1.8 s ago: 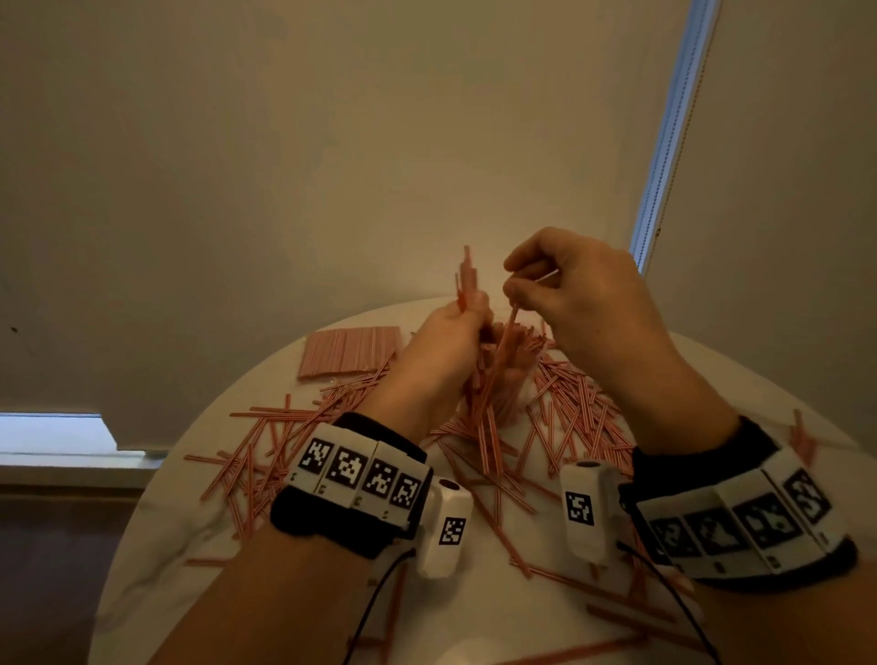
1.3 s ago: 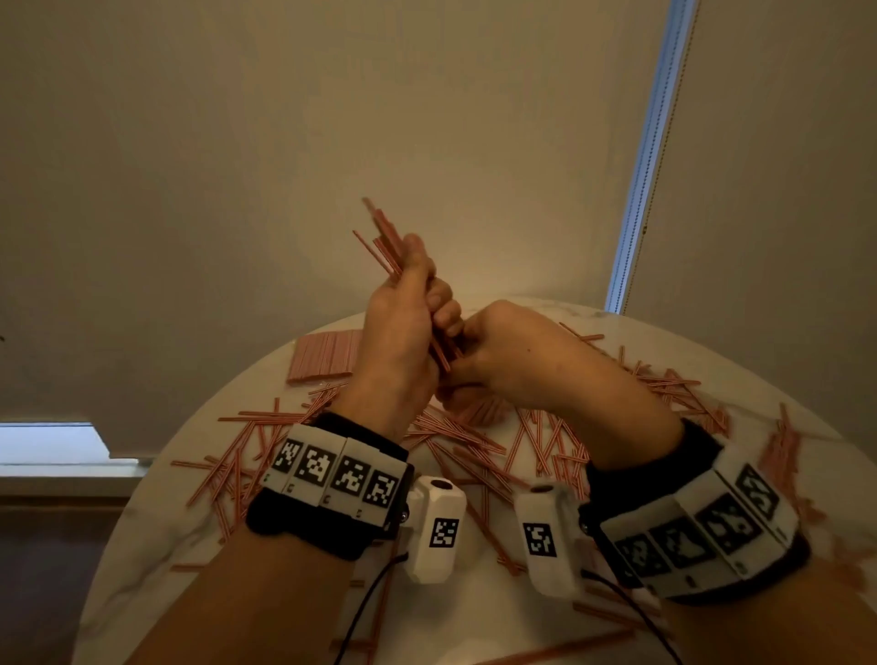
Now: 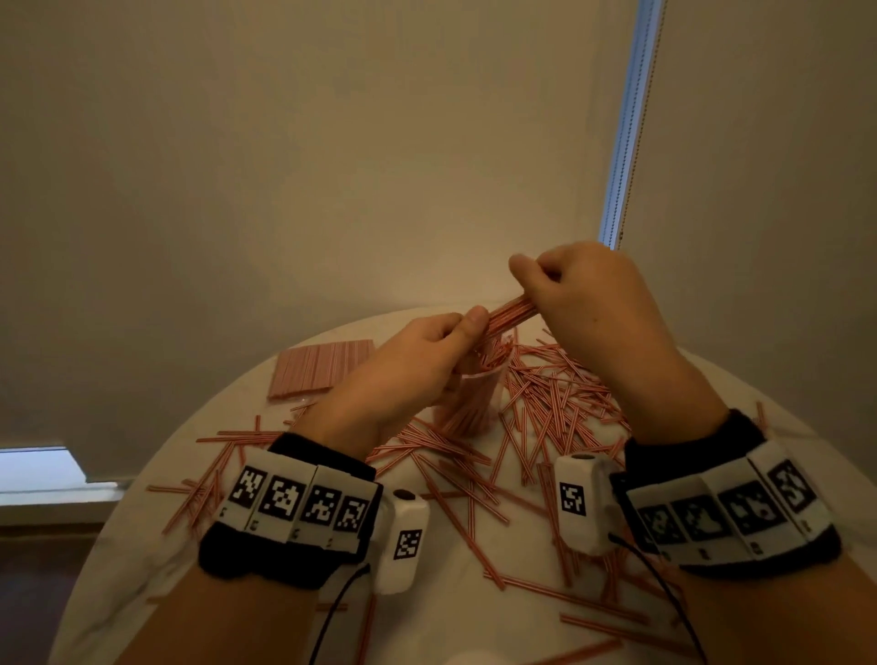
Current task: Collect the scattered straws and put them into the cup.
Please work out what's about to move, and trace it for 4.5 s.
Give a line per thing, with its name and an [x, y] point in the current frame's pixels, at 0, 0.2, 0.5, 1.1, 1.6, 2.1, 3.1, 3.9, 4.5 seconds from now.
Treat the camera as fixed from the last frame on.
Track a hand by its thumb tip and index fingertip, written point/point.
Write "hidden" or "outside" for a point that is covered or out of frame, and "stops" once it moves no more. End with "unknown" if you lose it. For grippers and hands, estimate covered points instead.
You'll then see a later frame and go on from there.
bunch of red straws: [504, 317] [498, 301] [494, 315] [460, 359] [473, 349] hidden hidden hidden hidden
bunch of red straws: hidden hidden hidden hidden hidden hidden [373, 519] [361, 465] [421, 391]
left hand: [479, 307]/[483, 351] [466, 296]/[485, 332] [469, 300]/[476, 336] [486, 394]/[441, 338] [460, 397]/[402, 336] [253, 452]/[247, 442] [384, 544]/[340, 539] [354, 463]/[380, 463] [393, 388]/[411, 412]
right hand: [512, 248]/[526, 297] [504, 234]/[508, 274] [499, 267]/[521, 303] [448, 332]/[454, 338] [444, 323]/[466, 315] [376, 477]/[415, 462] [449, 565]/[469, 531] [477, 460]/[490, 480] [419, 407]/[418, 407]

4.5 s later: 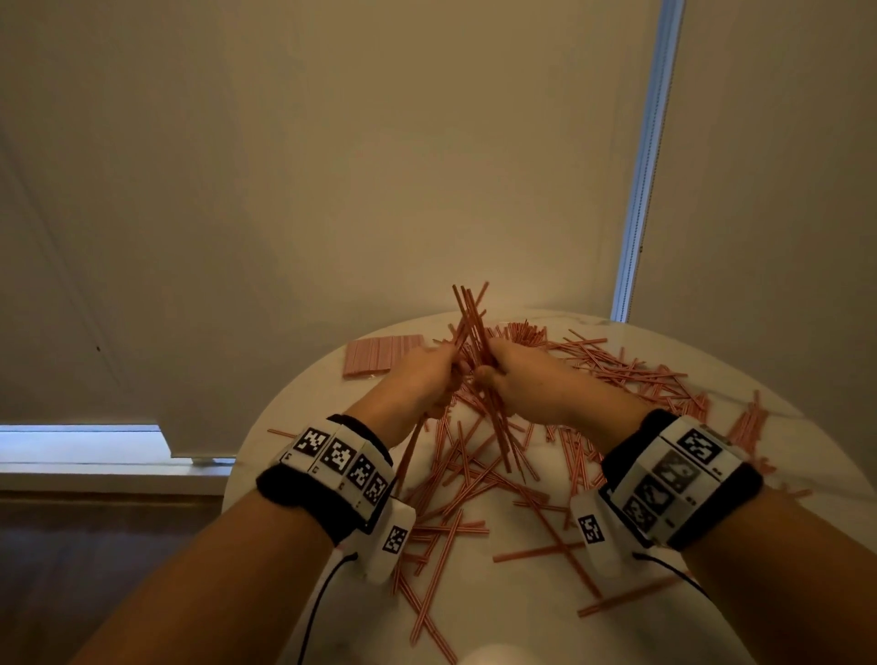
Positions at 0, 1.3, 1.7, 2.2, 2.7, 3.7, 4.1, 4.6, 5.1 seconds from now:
bunch of red straws: [474, 357] [462, 338] [431, 313] [455, 298] [513, 333] [504, 306] [500, 309] [522, 336] [511, 344]
left hand: [453, 355]/[466, 372] [454, 303]/[479, 320] [413, 268]/[433, 299] [461, 266]/[466, 297] [538, 333]/[523, 358] [489, 286]/[485, 310] [487, 291]/[484, 309] [516, 343]/[476, 321] [520, 360]/[481, 326]
right hand: [473, 366]/[472, 367] [472, 320]/[474, 314] [469, 398]/[477, 399] [466, 365]/[471, 372] [503, 291]/[505, 320] [514, 268]/[521, 293] [515, 277]/[521, 305] [502, 310]/[520, 311] [495, 328]/[528, 323]

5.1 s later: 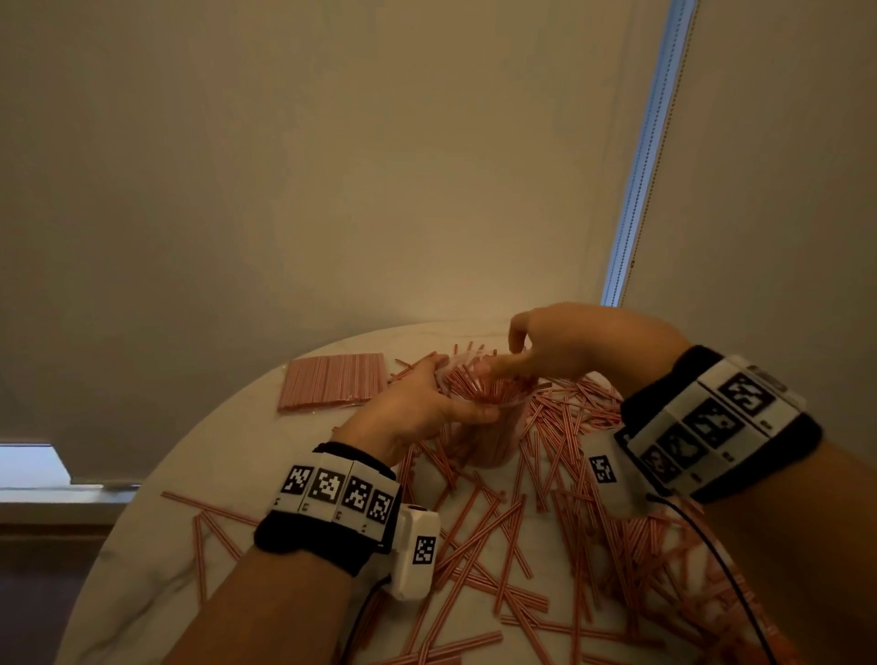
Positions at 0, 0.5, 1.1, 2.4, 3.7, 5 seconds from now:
bunch of red straws: hidden hidden hidden [388, 617] [440, 469] [398, 326]
left hand: [507, 416]/[453, 356] [509, 415]/[450, 359] [334, 468]/[342, 452] [414, 656]/[365, 616] [423, 432]/[421, 469] [374, 272]/[407, 311]
right hand: [474, 369]/[514, 357] [500, 339]/[480, 347] [415, 592]/[427, 544] [495, 598]/[501, 549] [464, 471]/[473, 478] [433, 453]/[453, 470]

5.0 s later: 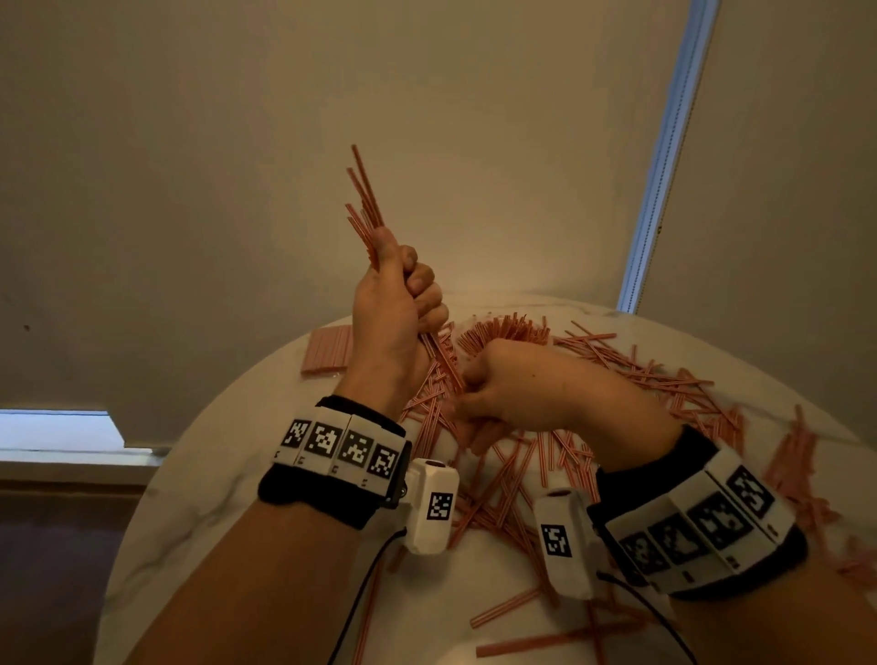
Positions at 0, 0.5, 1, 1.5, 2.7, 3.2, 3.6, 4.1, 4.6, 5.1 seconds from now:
bunch of red straws: [404, 281] [421, 274] [519, 310] [466, 332] [495, 297] [528, 283] [511, 324] [489, 344] [486, 354] [489, 353]
left hand: [381, 229]/[412, 266] [418, 230]/[437, 266] [535, 313]/[525, 351] [482, 265]/[498, 294] [468, 278]/[464, 291] [487, 288]/[472, 295] [504, 352]/[462, 318] [516, 372]/[458, 327] [519, 378]/[456, 325] [513, 375]/[452, 319]
right hand: [439, 405]/[459, 422] [452, 393]/[456, 384] [542, 233]/[529, 233] [511, 274]/[505, 285] [516, 265]/[509, 273] [545, 248]/[538, 267] [486, 318]/[502, 319] [476, 344]/[493, 331] [481, 333]/[478, 346] [491, 344]/[495, 347]

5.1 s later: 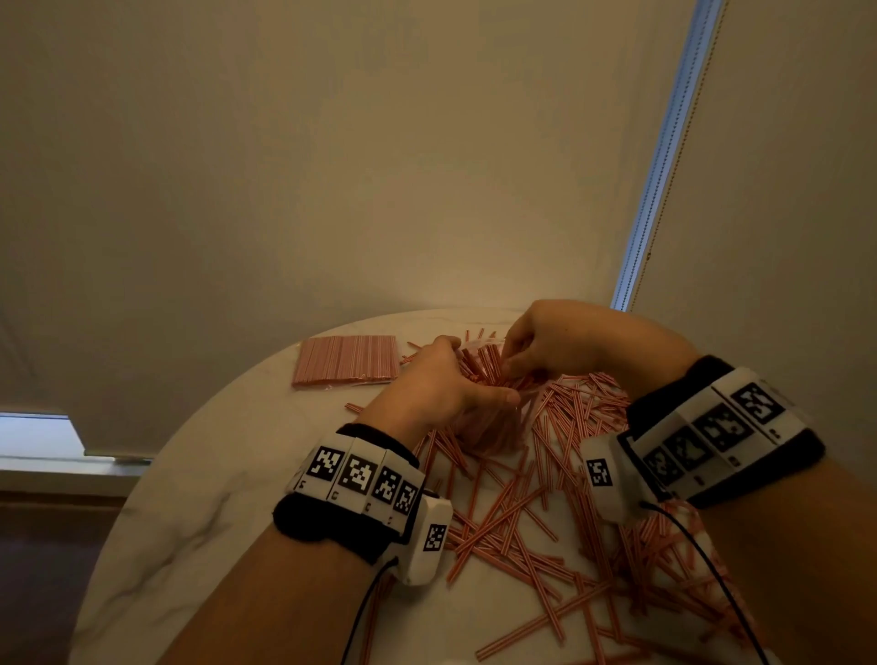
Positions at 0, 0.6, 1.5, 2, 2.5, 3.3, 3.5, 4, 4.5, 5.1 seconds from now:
bunch of red straws: hidden hidden hidden [477, 534] [477, 553] [474, 415] [421, 429] [468, 415] [466, 448] [460, 539]
left hand: [521, 396]/[456, 335] [518, 396]/[454, 337] [511, 385]/[430, 356] [368, 654]/[328, 645] [365, 607]/[348, 641] [482, 383]/[510, 393] [422, 397]/[449, 408] [467, 379]/[495, 393] [492, 399]/[514, 449] [455, 577]/[440, 555]
right hand: [499, 364]/[501, 367] [500, 368]/[518, 360] [531, 382]/[512, 398] [512, 570]/[520, 525] [521, 553]/[518, 552] [478, 449]/[465, 436] [484, 448]/[478, 439] [506, 380]/[495, 369] [509, 530]/[532, 540] outside/[634, 592]

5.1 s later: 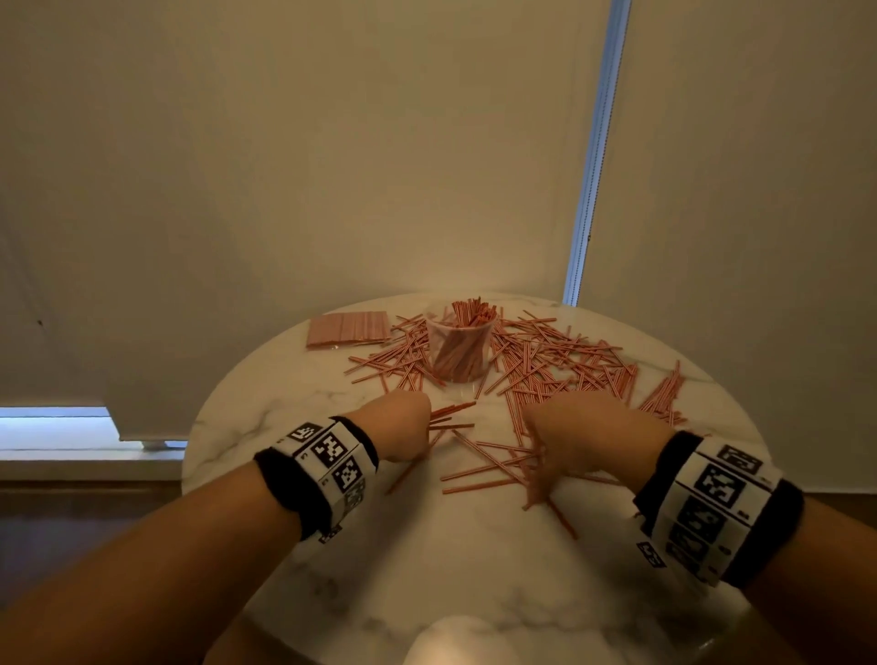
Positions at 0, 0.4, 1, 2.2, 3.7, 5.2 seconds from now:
bunch of red straws: [428, 422] [431, 424] [394, 394] [435, 289] [446, 269] [478, 266]
left hand: [424, 444]/[415, 435] [422, 445]/[413, 437] [405, 393]/[395, 421] [437, 264]/[456, 279] [466, 258]/[457, 287] [464, 261]/[463, 297]
right hand: [524, 502]/[538, 442] [495, 455]/[502, 439] [492, 419]/[496, 417] [444, 267]/[453, 281] [472, 266]/[467, 276] [477, 234]/[477, 257]

